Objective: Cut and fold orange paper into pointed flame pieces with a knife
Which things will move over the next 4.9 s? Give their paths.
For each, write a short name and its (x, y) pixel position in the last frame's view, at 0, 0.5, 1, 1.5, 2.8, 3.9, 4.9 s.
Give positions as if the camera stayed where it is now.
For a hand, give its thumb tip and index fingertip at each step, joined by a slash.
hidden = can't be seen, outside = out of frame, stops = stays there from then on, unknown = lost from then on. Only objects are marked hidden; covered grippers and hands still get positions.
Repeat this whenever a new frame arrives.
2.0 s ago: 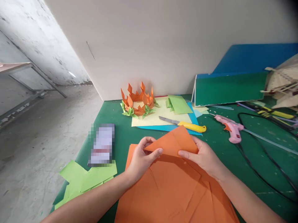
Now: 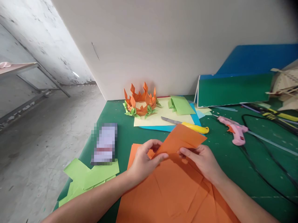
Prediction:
folded orange paper piece: (181, 139) (174, 136) (170, 161) (166, 159) (166, 153) stops
left hand: (166, 153)/(161, 148) (163, 150)/(160, 150) (150, 145)/(160, 149) (157, 149)/(159, 149) (161, 150)/(168, 152) (158, 148)/(169, 152) (158, 148)/(168, 152)
right hand: (180, 148)/(179, 151) (193, 138)/(192, 139) (183, 158)/(176, 159) (181, 160)/(177, 161) (173, 148)/(175, 146) (186, 154)/(176, 157) (181, 160)/(170, 159)

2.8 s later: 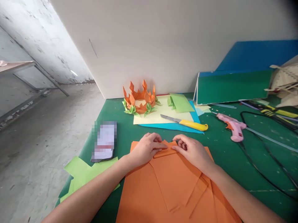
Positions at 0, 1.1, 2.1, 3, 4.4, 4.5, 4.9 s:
left hand: (160, 147)/(168, 149) (157, 145)/(168, 149) (158, 145)/(167, 149) (158, 144)/(166, 147) (160, 145)/(166, 148) (161, 147)/(166, 148) (168, 160)/(167, 143)
right hand: (172, 145)/(174, 143) (185, 151)/(175, 153) (181, 156)/(169, 155) (183, 156)/(170, 153) (188, 151)/(178, 157) (191, 150)/(181, 157) (194, 135)/(185, 126)

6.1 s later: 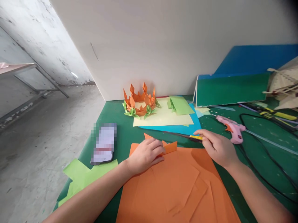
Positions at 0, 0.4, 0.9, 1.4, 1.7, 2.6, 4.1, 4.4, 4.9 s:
folded orange paper piece: (167, 147) (166, 148) (167, 148) (166, 150) (166, 152) (165, 152) (163, 152) stops
yellow utility knife: (192, 137) (191, 148) (185, 149) (186, 150) (187, 151) (186, 153) (184, 156) (183, 158) (188, 156)
left hand: (165, 157)/(162, 155) (164, 158)/(160, 152) (159, 146)/(166, 148) (159, 147)/(167, 149) (158, 147)/(167, 149) (159, 149)/(167, 147) (154, 148)/(166, 148) (150, 148)/(166, 147) (148, 149)/(166, 146)
right hand: (204, 137)/(195, 134) (196, 142)/(196, 146) (189, 148)/(181, 146) (190, 151)/(180, 149) (193, 154)/(184, 151) (192, 156)/(183, 154) (185, 159)/(175, 156) (185, 161)/(177, 160) (187, 157)/(177, 154)

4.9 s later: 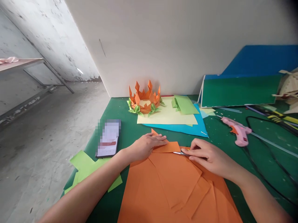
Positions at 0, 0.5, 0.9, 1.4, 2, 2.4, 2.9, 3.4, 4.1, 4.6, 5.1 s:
folded orange paper piece: (168, 147) (168, 147) (167, 148) (155, 143) stops
yellow utility knife: (191, 154) (184, 157) (181, 161) (198, 158) stops
pale yellow paper sheet: (166, 115) (166, 115) (166, 115) (166, 115) (166, 115) (166, 115) (166, 115) (167, 111) (168, 105) (173, 100) (175, 101)
blue paper sheet: (181, 129) (181, 129) (181, 129) (181, 129) (180, 122) (175, 123) (174, 121) (174, 121) (170, 120) (172, 118) (174, 120)
left hand: (151, 145)/(169, 144) (154, 145)/(169, 144) (154, 144)/(169, 144) (155, 137)/(164, 138) (157, 137)/(156, 129) (158, 137)/(155, 126) (158, 131)/(155, 126) (164, 123)/(162, 115) (156, 109)/(161, 105) (167, 114)/(164, 111) (164, 108)/(165, 110)
right hand: (191, 155)/(180, 152) (181, 158)/(171, 155) (183, 162)/(173, 160) (200, 144)/(193, 138) (192, 131)/(186, 126) (184, 128)/(180, 123) (183, 119)/(181, 123) (182, 119)/(182, 123) (183, 123)/(178, 123) (185, 115)/(180, 115) (186, 117)/(183, 116)

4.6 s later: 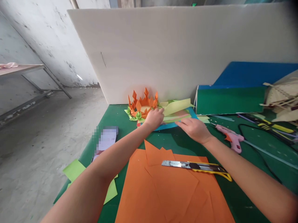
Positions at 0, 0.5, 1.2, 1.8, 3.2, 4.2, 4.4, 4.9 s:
folded orange paper piece: (153, 151) (153, 151) (153, 151) (153, 151) (153, 151) (164, 158) (162, 157) (160, 152)
yellow utility knife: (195, 167) (195, 167) (195, 167) (195, 167) (195, 167) (190, 156) (203, 165) (203, 165)
pale yellow paper sheet: (169, 109) (171, 110) (165, 113) (168, 106) (163, 121) stops
blue paper sheet: (169, 126) (170, 128) (173, 120) (178, 112) (178, 133) (160, 135) stops
left hand: (164, 122)/(161, 119) (161, 116)/(162, 118) (167, 126)/(164, 121) (158, 116)/(159, 117) (174, 138)/(172, 136) (163, 166)/(161, 158) (163, 163)/(163, 154) (159, 155)/(161, 147)
right hand: (181, 124)/(176, 123) (182, 125)/(179, 124) (178, 119)/(178, 120) (183, 123)/(181, 118) (184, 138)/(178, 132) (184, 154)/(179, 147) (171, 162)/(163, 145) (166, 164)/(165, 141)

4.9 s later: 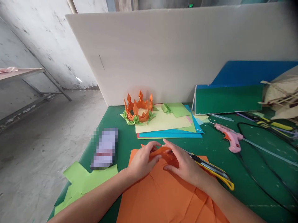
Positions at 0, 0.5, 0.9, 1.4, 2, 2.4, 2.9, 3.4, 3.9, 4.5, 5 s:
folded orange paper piece: (159, 152) (155, 150) (180, 131) (177, 137) stops
small orange paper strip: (155, 153) (134, 124) (132, 127) (129, 130) (129, 130) (136, 138) (126, 175) stops
pile of green paper strips: (85, 181) (85, 181) (85, 181) (85, 181) (85, 181) (85, 181) (85, 181) (97, 183) (103, 172) (104, 163) (100, 172)
smartphone: (106, 148) (106, 148) (106, 148) (106, 148) (106, 148) (106, 148) (106, 148) (106, 148) (108, 144) (111, 135) (112, 137)
left hand: (158, 155)/(160, 147) (134, 138)/(138, 130) (131, 141)/(137, 127) (168, 172)/(161, 147) (149, 142)/(144, 129) (136, 134)/(134, 123) (119, 155)/(120, 149) (111, 197)/(93, 172) (114, 171)/(96, 154) (111, 158)/(106, 143) (116, 201)/(116, 174)
right hand: (165, 164)/(163, 141) (170, 154)/(164, 153) (189, 138)/(188, 137) (177, 151)/(173, 141) (167, 163)/(160, 151) (171, 161)/(164, 148) stops

